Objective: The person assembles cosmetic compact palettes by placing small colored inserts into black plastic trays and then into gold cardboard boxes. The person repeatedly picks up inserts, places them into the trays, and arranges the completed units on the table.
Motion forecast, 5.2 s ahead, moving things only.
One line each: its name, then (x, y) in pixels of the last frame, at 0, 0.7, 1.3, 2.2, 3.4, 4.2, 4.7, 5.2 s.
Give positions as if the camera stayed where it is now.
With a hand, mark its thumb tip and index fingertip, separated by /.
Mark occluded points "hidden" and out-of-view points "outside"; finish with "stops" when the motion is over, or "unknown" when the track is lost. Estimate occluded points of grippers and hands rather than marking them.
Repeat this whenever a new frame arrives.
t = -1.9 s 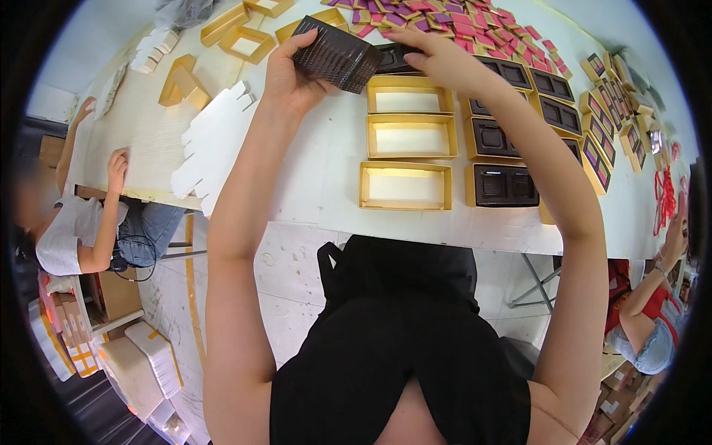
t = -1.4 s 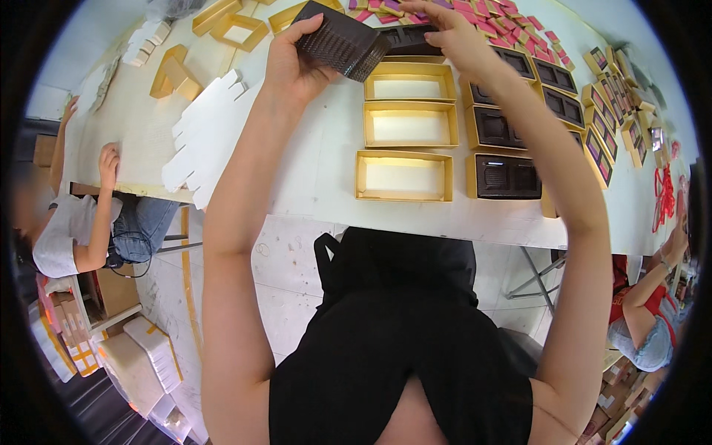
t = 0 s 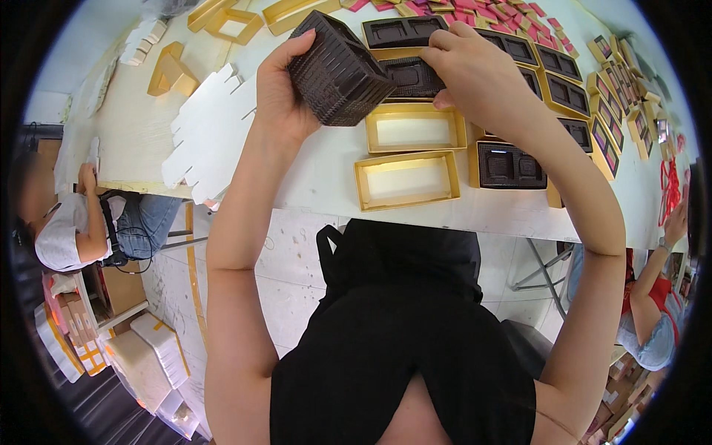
stack of black plastic trays: (339, 69) (344, 69) (339, 72) (301, 159) (336, 135) (268, 225) (337, 244) (349, 230)
black plastic tray: (414, 77) (426, 70) (417, 71) (416, 60) stops
black plastic tray: hidden hidden hidden (403, 124) (416, 113) stops
black plastic tray: hidden hidden hidden hidden hidden (459, 138) (408, 180) (410, 184)
left hand: (310, 37)/(335, 35) (313, 37)/(333, 35) (314, 39)/(333, 36) (257, 124)/(314, 104) (309, 123)/(315, 79) (204, 213)/(274, 159) (308, 240)/(340, 177) (378, 259)/(359, 186)
right hand: (449, 89)/(437, 58) (446, 47)/(451, 44) (458, 83)/(460, 76) (424, 141)/(401, 117) (404, 134)/(403, 88) (501, 170)/(473, 133) (443, 207)/(404, 180) (415, 212)/(406, 160)

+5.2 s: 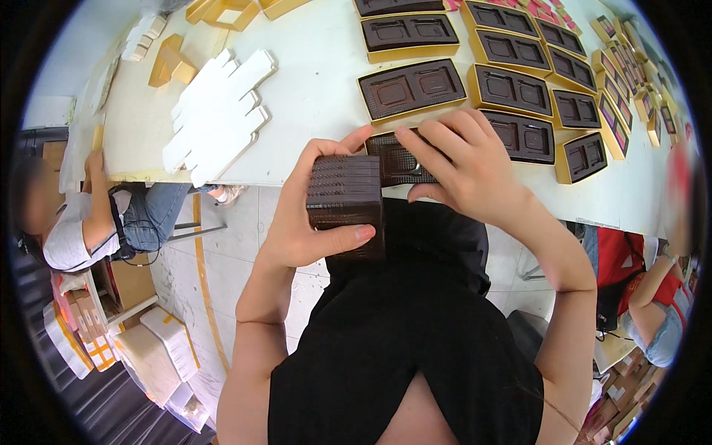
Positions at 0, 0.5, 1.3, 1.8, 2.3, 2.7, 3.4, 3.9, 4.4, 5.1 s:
stack of black plastic trays: (346, 206) (344, 213) (357, 209) outside outside stops
black plastic tray: (409, 157) (422, 151) (411, 147) (381, 137) stops
gold cardboard box: (409, 160) (409, 160) (411, 147) (380, 143) stops
gold box with black tray: (574, 110) (574, 110) (574, 110) (574, 110) (574, 110) (554, 97) (550, 107) stops
gold box with black tray: (581, 157) (581, 157) (581, 157) (581, 157) (581, 157) (556, 134) (569, 143) stops
pink and gold insert: hidden hidden hidden hidden hidden (559, 23) (559, 23) (566, 31) (563, 40) (560, 44)
left hand: (374, 233)/(354, 158) (370, 242)/(344, 159) (377, 236)/(352, 158) outside (416, 198)/(451, 98) (464, 117)/(489, 44) (534, 118)/(566, 90) (528, 115)/(556, 93) stops
right hand: (416, 187)/(405, 132) (469, 171)/(470, 121) (435, 203)/(429, 143) (407, 33)/outside (551, 132)/(546, 67) (552, 137)/(562, 94) (603, 76)/(602, 58) (564, 42)/(556, 16) (579, 60)/(561, 37) (573, 62)/(556, 43)

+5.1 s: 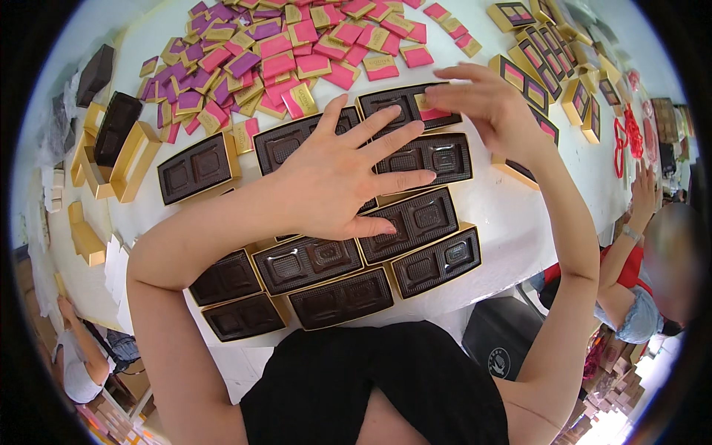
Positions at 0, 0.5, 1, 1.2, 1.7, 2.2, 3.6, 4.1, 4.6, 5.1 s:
pink and gold insert: hidden (441, 57) (438, 154) (443, 160) stops
purple and gold insert: hidden hidden hidden hidden hidden (410, 109) (413, 103) (392, 106) (390, 110) (396, 113)
purple and gold insert: hidden hidden hidden hidden hidden hidden hidden hidden (254, 61) (345, 59)
left hand: (388, 229)/(431, 180) (387, 227)/(426, 173) (388, 225)/(426, 171) (395, 223)/(429, 171) (397, 225)/(432, 173) (395, 218)/(399, 155) (393, 213)/(393, 159) (398, 213)/(394, 157) (263, 71)/(257, 56) (302, 48)/(313, 36)
right hand: (462, 105)/(433, 90) (444, 57)/(432, 51) (446, 216)/(443, 160) (454, 195)/(444, 156) (279, 23)/(277, 13) (423, 101)/(417, 93) (459, 141)/(419, 117) (423, 138)/(397, 100) (432, 143)/(398, 111) (451, 108)/(441, 63)

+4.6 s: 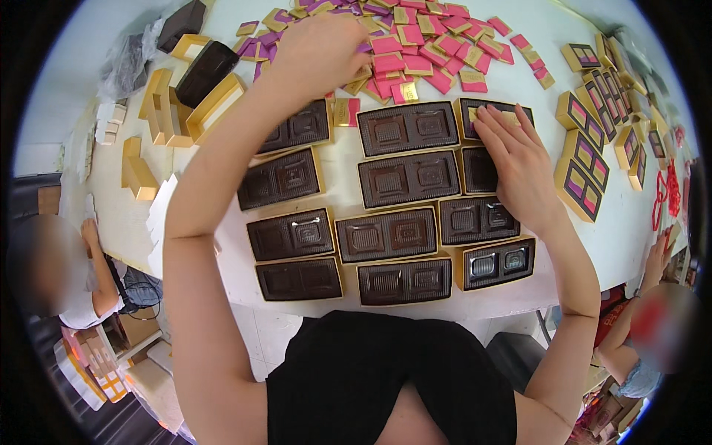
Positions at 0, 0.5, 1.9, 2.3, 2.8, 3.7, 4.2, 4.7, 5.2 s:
gold box with black tray: (494, 120) (494, 120) (494, 120) (494, 120) (494, 120) (554, 130) (580, 126) stops
gold box with black tray: (484, 170) (484, 170) (484, 170) (484, 170) (484, 170) (541, 162) (555, 162) (595, 156) (599, 161)
gold box with black tray: (478, 220) (478, 220) (478, 220) (478, 220) (478, 220) (478, 220) (484, 216) (481, 175) (464, 135)
gold box with black tray: (496, 264) (496, 264) (496, 264) (496, 264) (496, 264) (496, 264) (496, 264) (496, 220) (497, 192)
gold box with black tray: (408, 128) (408, 128) (408, 128) (408, 128) (408, 128) (411, 129) (408, 128) (389, 105) (377, 86)
gold box with black tray: (408, 179) (408, 179) (408, 179) (408, 179) (408, 179) (408, 179) (408, 179) (404, 168) (384, 152)
gold box with black tray: (386, 235) (386, 235) (386, 235) (386, 235) (386, 235) (386, 235) (386, 235) (375, 251) (378, 252)
purple and gold insert: (476, 118) (483, 120) (483, 120) (483, 120) (483, 120) (548, 128) (577, 122) stops
purple and gold insert: (363, 47) (454, 64) (475, 160) (485, 170) (488, 167) (535, 157) (547, 157) (593, 153) (594, 154)
left hand: (368, 58)/(363, 44) (419, 46)/(425, 39) (454, 196)/(466, 170) unknown
right hand: (505, 155)/(482, 121) (532, 123)/(529, 85) (507, 165)/(511, 156) (499, 165)/(475, 148) (517, 187)/(504, 169) (546, 155)/(545, 123) (607, 146)/(609, 106) (586, 172)/(593, 142) (528, 72)/(539, 71)

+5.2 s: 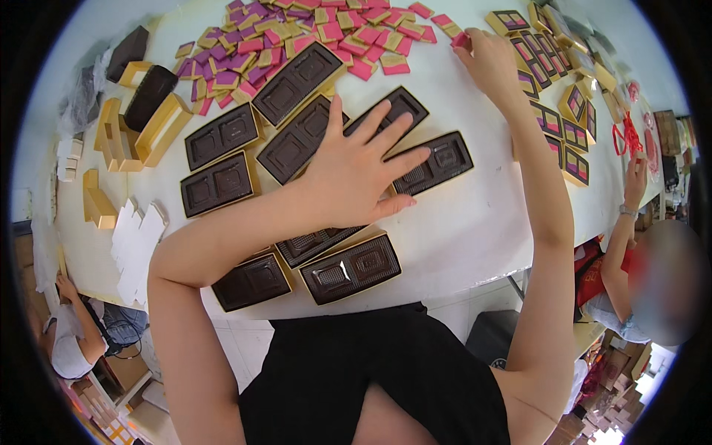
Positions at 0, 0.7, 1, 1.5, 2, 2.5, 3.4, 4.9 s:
gold box with black tray: (387, 116) (389, 135) stops
gold box with black tray: (429, 164) (415, 176) stops
pink and gold insert: (462, 42) (440, 146) (440, 146) hidden hidden hidden hidden hidden
pink and gold insert: (394, 63) (394, 63) (397, 65) (399, 117) (407, 124) (404, 124) (410, 123) (410, 123)
purple and gold insert: hidden hidden hidden hidden hidden hidden (430, 156) (407, 179)
purple and gold insert: hidden hidden hidden hidden hidden (248, 8) (380, 129) (371, 107)
left hand: (404, 199)/(425, 151) (408, 195)/(416, 143) (406, 199)/(418, 145) (404, 204)/(393, 145) (332, 70)/(316, 25) (257, 17)/(251, 6) (380, 121)/(387, 103) (359, 106)/(358, 92)
right hand: (453, 48)/(465, 45) (446, 98)/(444, 86) (400, 73)/(390, 58) (414, 174)/(400, 118) (413, 188)/(407, 120) (409, 189)/(405, 122) (446, 156)/(429, 142) (423, 187)/(415, 170)

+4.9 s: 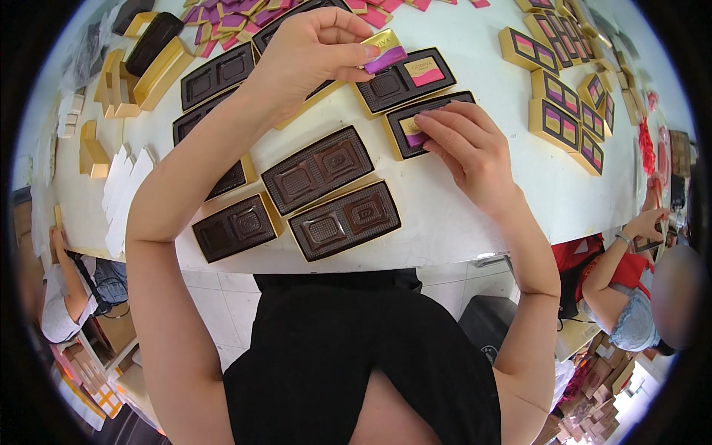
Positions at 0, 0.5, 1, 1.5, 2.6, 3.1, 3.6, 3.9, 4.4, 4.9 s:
gold box with black tray: (405, 81) (405, 81) (393, 82) (411, 74) (411, 74) (451, 80) (538, 85) stops
gold box with black tray: (429, 126) (429, 126) (424, 144) (440, 142) (437, 136) (464, 143) (535, 130) (543, 125) stops
gold box with black tray: (284, 31) (284, 31) (284, 31) (284, 31) (284, 31) (284, 31) (352, 46) (359, 63) (378, 86) (372, 88)
gold box with black tray: (315, 98) (315, 98) (315, 98) (315, 98) (315, 98) (315, 98) (330, 114) (360, 151) stops
pink and gold insert: hidden hidden hidden (453, 128) (457, 117) (501, 103) (535, 94) (551, 91) stops
pink and gold insert: (424, 71) (419, 73) (415, 75) (422, 72) (422, 72) (473, 78) hidden hidden hidden hidden
purple and gold insert: (415, 130) (387, 82) (380, 84) hidden (384, 85) (436, 83) (497, 75) (529, 74) stops
purple and gold insert: (383, 51) (366, 33) (366, 45) hidden (424, 148) hidden hidden hidden (538, 119) (538, 119)
pink and gold insert: hidden hidden hidden hidden hidden hidden hidden (418, 3) (408, 26) (435, 38)
left hand: (370, 48)/(370, 36) (358, 30)/(373, 10) (358, 43)/(364, 23) (409, 139)/(405, 127) (328, 160)/(329, 76) (358, 225)/(387, 120) (362, 70)/(370, 18) (357, 95)/(360, 44) (389, 100)/(381, 67) (354, 54)/(359, 26)
right hand: (432, 143)/(425, 121) (413, 99)/(402, 80) (420, 99)/(393, 73) (458, 110)/(445, 105) (426, 180)/(429, 133) (436, 132)/(439, 72) (497, 54)/(499, 35) (416, 7)/outside (421, 34)/(411, 21) (434, 51)/(435, 15)

